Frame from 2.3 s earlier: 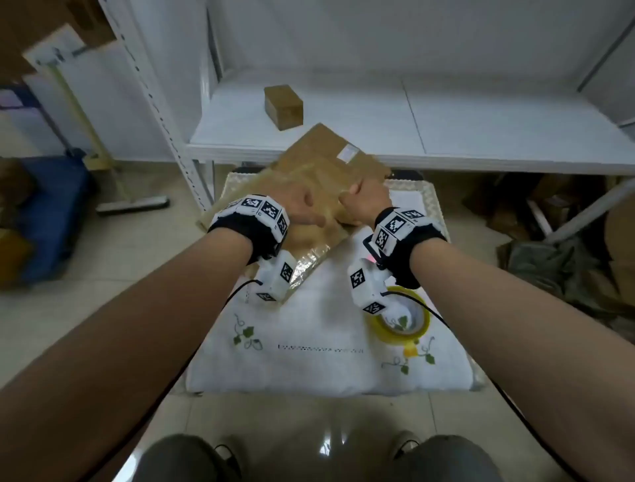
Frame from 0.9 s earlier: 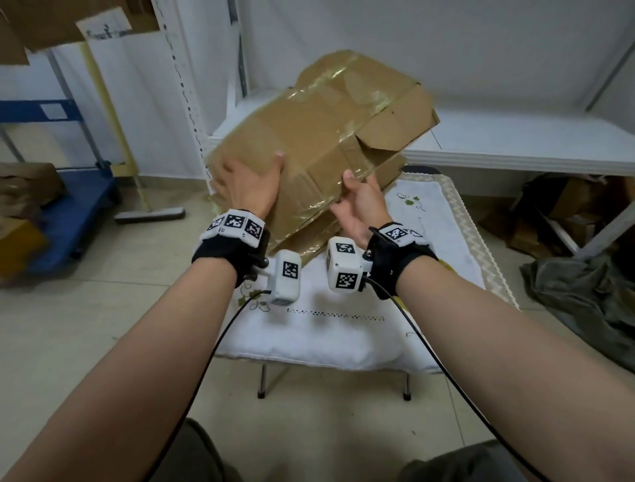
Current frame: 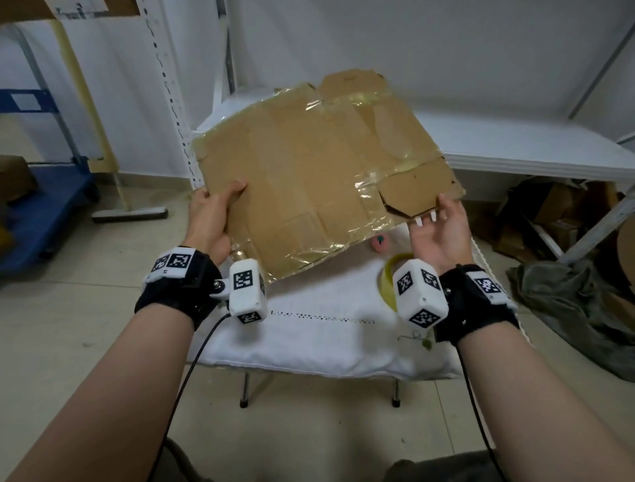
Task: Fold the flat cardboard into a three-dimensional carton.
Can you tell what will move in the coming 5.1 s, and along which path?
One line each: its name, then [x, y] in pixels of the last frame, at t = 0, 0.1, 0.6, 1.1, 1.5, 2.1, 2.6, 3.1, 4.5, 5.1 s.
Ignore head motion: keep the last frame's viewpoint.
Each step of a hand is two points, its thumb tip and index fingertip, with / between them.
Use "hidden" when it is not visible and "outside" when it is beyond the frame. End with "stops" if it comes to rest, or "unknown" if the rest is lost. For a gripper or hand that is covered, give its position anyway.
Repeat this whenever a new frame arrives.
brown cardboard carton with old tape: [322, 174] [324, 176] [305, 170] [301, 150] [303, 151] [326, 186] [322, 186] [328, 202] [314, 221] [317, 229]
left hand: [248, 184]/[237, 184] [245, 192]/[232, 181] [229, 174]/[208, 168] [249, 151]/[201, 131] [246, 148]/[201, 121] [281, 185]/[209, 124] [262, 164]/[213, 108] [251, 144]/[250, 136] [234, 142]/[236, 126] [264, 193]/[261, 145]
right hand: [432, 198]/[441, 189] [424, 210]/[456, 185] [415, 179]/[419, 192] [407, 190]/[394, 174] [409, 168]/[376, 178] [395, 205]/[377, 213] [406, 149]/[419, 135] [419, 138]/[392, 148] [400, 172]/[426, 115] [401, 161]/[387, 151]

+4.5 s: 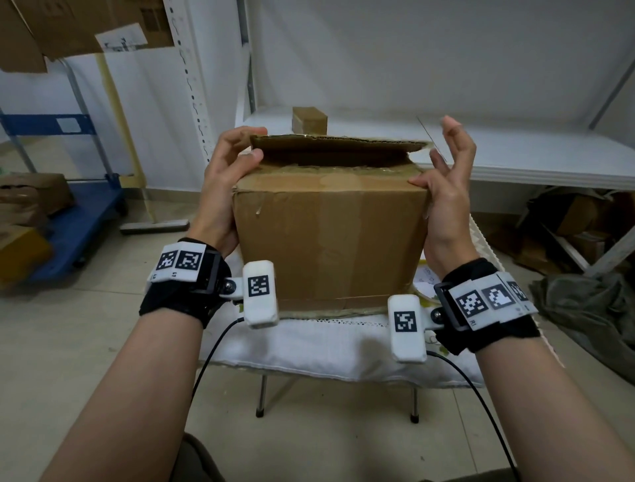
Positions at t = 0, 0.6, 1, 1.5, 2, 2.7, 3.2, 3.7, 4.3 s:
brown cardboard carton with old tape: [332, 227] [335, 233] [331, 227] [305, 162] [370, 140] [345, 209] [362, 222] [353, 226] [351, 228]
left hand: [260, 154]/[261, 140] [288, 198]/[284, 156] [273, 184]/[272, 152] [210, 143]/[229, 144] [274, 173]/[300, 197] [289, 242]/[303, 274] [300, 247]/[303, 238] [296, 184]/[300, 179] [323, 226]/[297, 199]
right hand: [415, 179]/[439, 126] [416, 169]/[402, 160] [467, 148]/[434, 134] [425, 183]/[388, 196] [406, 191]/[400, 194] [426, 182]/[407, 183] [433, 201]/[425, 188] [427, 203]/[437, 157] [429, 203]/[446, 154]

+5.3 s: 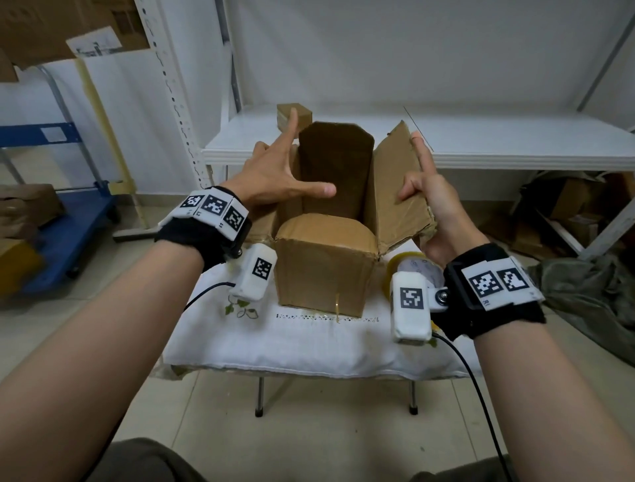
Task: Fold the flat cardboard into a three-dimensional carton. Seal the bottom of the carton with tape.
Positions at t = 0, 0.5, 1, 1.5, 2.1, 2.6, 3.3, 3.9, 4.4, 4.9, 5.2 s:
brown cardboard carton with old tape: [332, 221] [328, 229] [323, 231] [324, 227] [331, 230] [329, 232] [330, 230] [334, 231] [331, 228] [331, 234] [331, 234]
yellow packing tape roll: [413, 278] [413, 278] [413, 278] [413, 278] [413, 278] [414, 283] [424, 234] [432, 183] [423, 169] [427, 178] [439, 185]
left hand: [339, 191]/[297, 111] [337, 228]/[319, 162] [326, 219]/[313, 159] [294, 153]/[268, 123] [353, 215]/[347, 181] [348, 214]/[345, 181] [351, 217]/[364, 196] [374, 227]/[368, 176] [410, 213]/[398, 154] [390, 223]/[384, 178] [408, 220]/[413, 137]
right hand: [401, 195]/[413, 136] [399, 136]/[383, 144] [344, 190]/[344, 164] [345, 193]/[355, 162] [402, 212]/[399, 178] [441, 275]/[428, 262] [439, 224]/[427, 207] [456, 189]/[443, 152] [438, 172]/[430, 120] [436, 184]/[428, 147] [446, 189]/[427, 145]

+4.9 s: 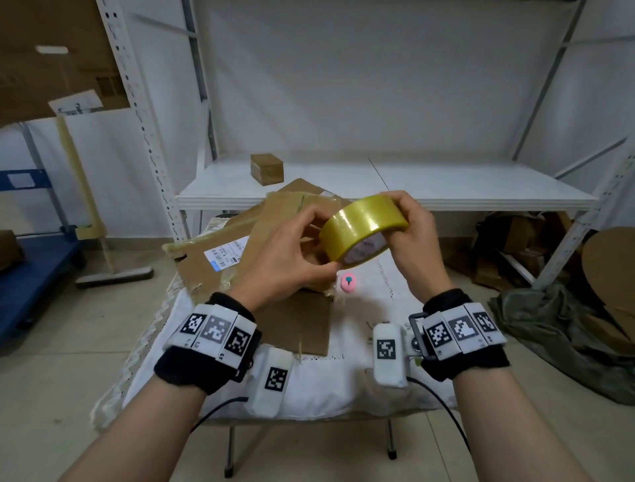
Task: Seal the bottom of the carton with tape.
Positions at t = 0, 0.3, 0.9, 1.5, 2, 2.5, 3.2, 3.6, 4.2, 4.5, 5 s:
left hand: [344, 266]/[337, 226] [357, 263]/[357, 195] [360, 251]/[364, 204] [360, 264]/[357, 197] [360, 245]/[351, 203] [362, 254]/[356, 206] [367, 255]/[356, 216] [361, 253]/[350, 223] [360, 250]/[353, 212] [363, 249]/[352, 218] [366, 254]/[353, 223]
right hand: [384, 230]/[375, 199] [392, 234]/[371, 199] [395, 227]/[378, 196] [372, 235]/[380, 201] [369, 238]/[369, 207] [375, 240]/[378, 204] [372, 239]/[375, 207] [370, 243]/[372, 214] [369, 242]/[368, 215] stops

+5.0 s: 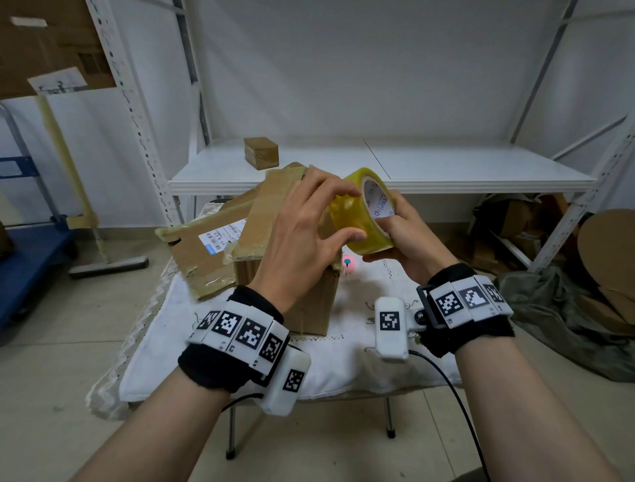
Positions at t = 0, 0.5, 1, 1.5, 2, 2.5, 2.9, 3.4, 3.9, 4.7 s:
yellow packing tape roll: [364, 210] [363, 212] [362, 215] [361, 203] [368, 206] [369, 199] [370, 196] [363, 191] [362, 187] [362, 186]
left hand: [365, 228]/[351, 197] [365, 227]/[352, 195] [366, 233]/[351, 213] [366, 215]/[347, 177] [354, 213]/[346, 172] [349, 192]/[344, 171] [363, 189]/[342, 176] [345, 188]/[332, 173] [349, 188]/[335, 165] [332, 184]/[327, 172]
right hand: [369, 221]/[366, 194] [368, 221]/[363, 195] [364, 225]/[360, 198] [377, 206]/[376, 202] [378, 172]/[363, 197] [376, 190]/[365, 198] [362, 193]/[368, 203] [348, 193]/[364, 205] stops

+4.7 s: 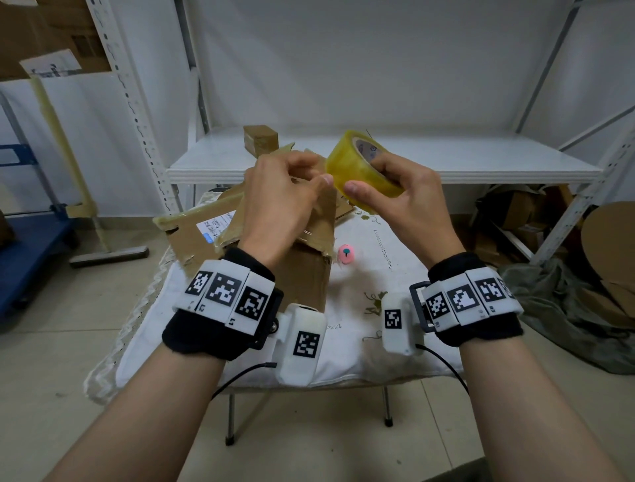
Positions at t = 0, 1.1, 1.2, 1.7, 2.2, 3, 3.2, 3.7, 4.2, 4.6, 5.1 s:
yellow packing tape roll: [361, 171] [355, 187] [355, 186] [359, 184] [362, 189] [372, 192] [369, 174] [313, 151] [299, 163] [300, 155] [294, 159]
left hand: [330, 169]/[325, 157] [315, 189]/[315, 202] [317, 188]/[316, 200] [338, 176]/[327, 187] [331, 186]/[330, 179] [339, 177]/[343, 181] [329, 161]/[333, 164] [277, 149]/[283, 150] [262, 154]/[265, 155] [280, 135]/[279, 130] [285, 122]/[292, 119]
right hand: [347, 182]/[364, 188] [339, 201]/[354, 201] [341, 199]/[352, 198] [347, 194]/[358, 196] [345, 202]/[358, 202] [347, 196]/[372, 204] [347, 184]/[373, 192] [284, 154]/[302, 161] [293, 200]/[295, 176] [287, 166]/[297, 157] [280, 162]/[286, 156]

